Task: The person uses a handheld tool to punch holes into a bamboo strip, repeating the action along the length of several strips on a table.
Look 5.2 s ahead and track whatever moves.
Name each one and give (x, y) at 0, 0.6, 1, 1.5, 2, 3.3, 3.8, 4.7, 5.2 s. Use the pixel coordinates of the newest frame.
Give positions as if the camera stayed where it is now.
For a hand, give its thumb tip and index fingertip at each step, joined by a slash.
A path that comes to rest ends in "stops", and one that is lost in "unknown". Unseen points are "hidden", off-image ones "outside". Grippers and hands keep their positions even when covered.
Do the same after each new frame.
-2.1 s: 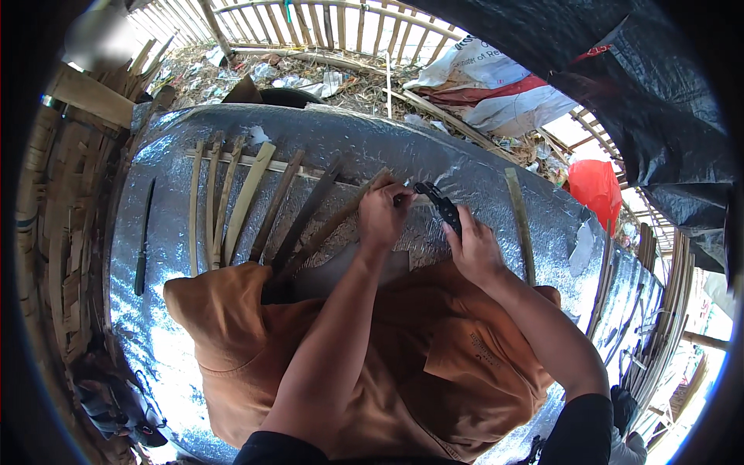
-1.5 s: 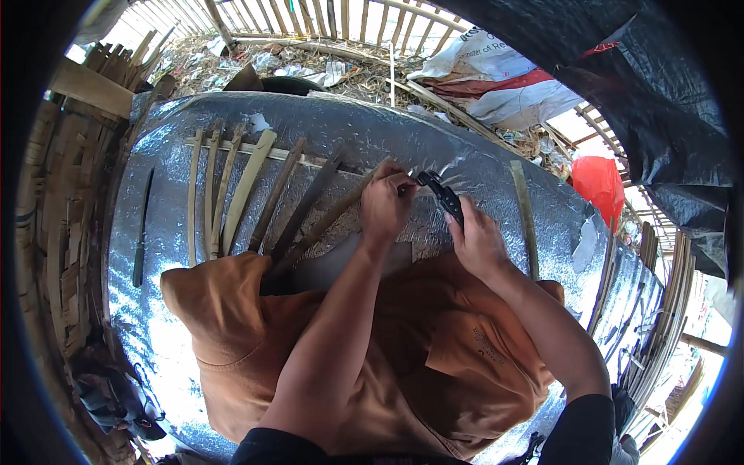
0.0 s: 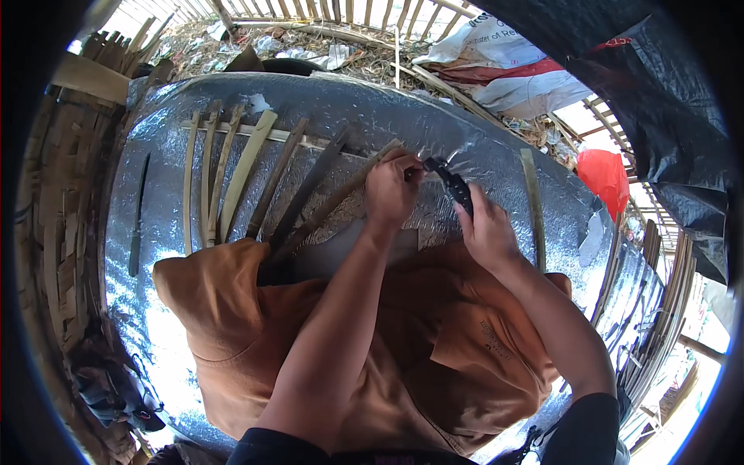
black multi-tool hammer: (453, 183) (470, 172) (462, 181) (471, 172) (456, 177) (457, 184) (457, 185) (458, 179) (458, 177)

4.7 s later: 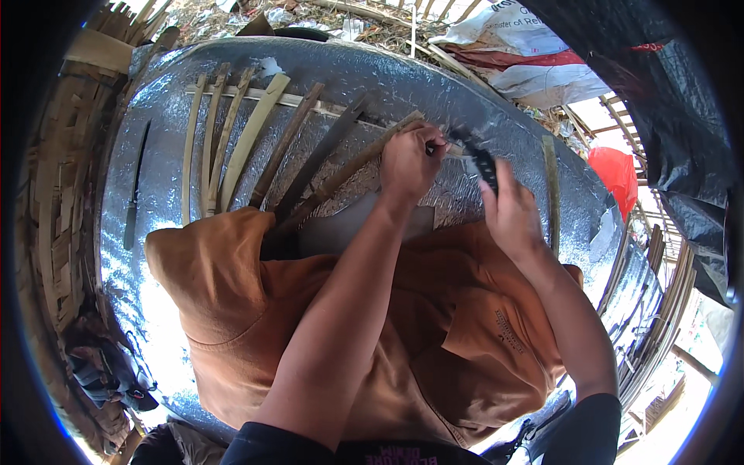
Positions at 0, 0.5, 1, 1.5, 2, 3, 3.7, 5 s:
right hand: (490, 179)/(500, 160) (486, 182)/(496, 162) (487, 177)/(494, 160) (487, 181)/(495, 161) (485, 185)/(497, 163) (491, 177)/(498, 160) (481, 182)/(488, 172) (488, 180)/(497, 160)

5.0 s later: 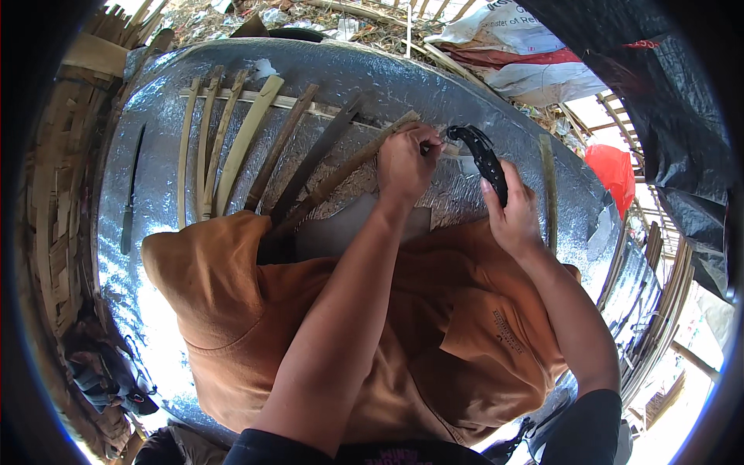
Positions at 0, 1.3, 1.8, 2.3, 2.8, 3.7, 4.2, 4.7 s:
black multi-tool hammer: (485, 156) (474, 160) (475, 161) (476, 161) (473, 161) (494, 142) (484, 154) (476, 161)

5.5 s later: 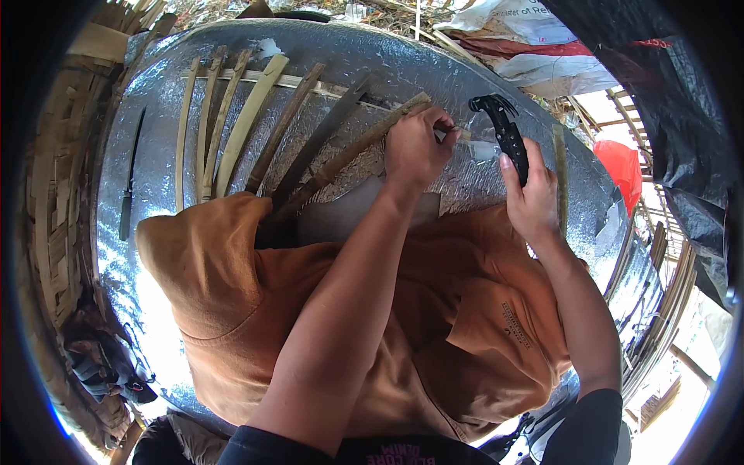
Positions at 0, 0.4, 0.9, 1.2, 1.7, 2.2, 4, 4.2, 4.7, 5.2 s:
black multi-tool hammer: (506, 130) (500, 134) (491, 143) (492, 143) (505, 134) (507, 132) (514, 128) (528, 118) (484, 139) (515, 162)
left hand: (456, 132)/(447, 124) (455, 130)/(450, 124) (453, 130)/(447, 124) (452, 131)/(446, 125) (450, 131)/(447, 125) (451, 129)/(447, 124) (458, 132)/(448, 124) (461, 139)/(452, 118) (384, 121)/(356, 107) (386, 140)/(373, 118)
right hand: (505, 157)/(513, 141) (501, 160)/(509, 143) (493, 169)/(502, 148) (495, 172)/(503, 149) (498, 169)/(507, 148) (501, 166)/(509, 146) (511, 155)/(521, 141) (526, 149)/(535, 139) (484, 169)/(499, 162) (500, 187)/(511, 185)

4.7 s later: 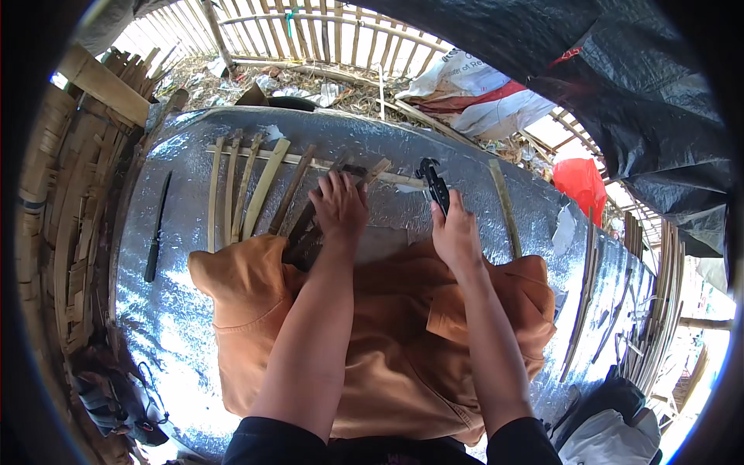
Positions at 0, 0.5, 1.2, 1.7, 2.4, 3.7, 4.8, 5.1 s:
black multi-tool hammer: (435, 184) (459, 195) (465, 205) (453, 205) (439, 193) (425, 199) (427, 197) (431, 192)
left hand: (365, 184)/(345, 175) (368, 198)/(358, 183) (359, 275)/(347, 240) (378, 218)/(361, 193) (368, 187)/(357, 158) (368, 191)/(359, 164) unknown
right hand: (438, 205)/(449, 198) (451, 215)/(461, 212) (458, 223)/(466, 215) (448, 224)/(459, 216) (435, 211)/(443, 208) (425, 219)/(438, 205) stops

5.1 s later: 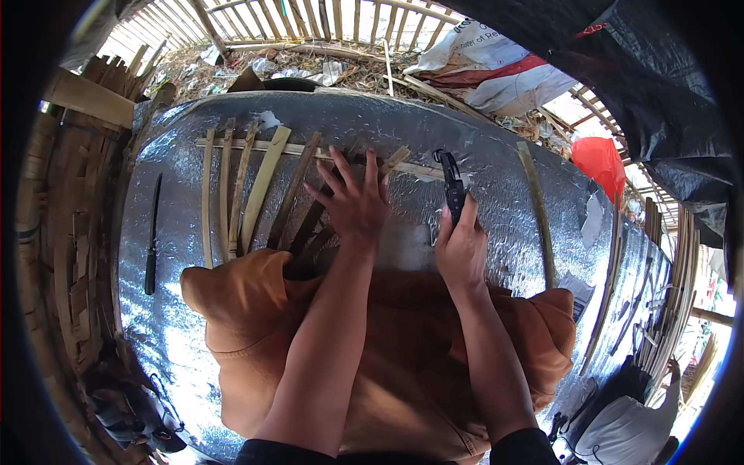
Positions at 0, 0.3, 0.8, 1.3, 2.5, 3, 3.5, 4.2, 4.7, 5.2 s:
black multi-tool hammer: (451, 181) (452, 184) (458, 181) (457, 180) (448, 188) (448, 188) (445, 189) (518, 178) (517, 176) (507, 175)
right hand: (444, 211)/(463, 193) (446, 211)/(464, 193) (449, 210)/(468, 193) (449, 209)/(467, 192) (444, 214)/(461, 196) (444, 213)/(461, 195) (445, 213)/(462, 193) (501, 195)/(509, 189) (500, 191)/(513, 185) (492, 191)/(504, 186)

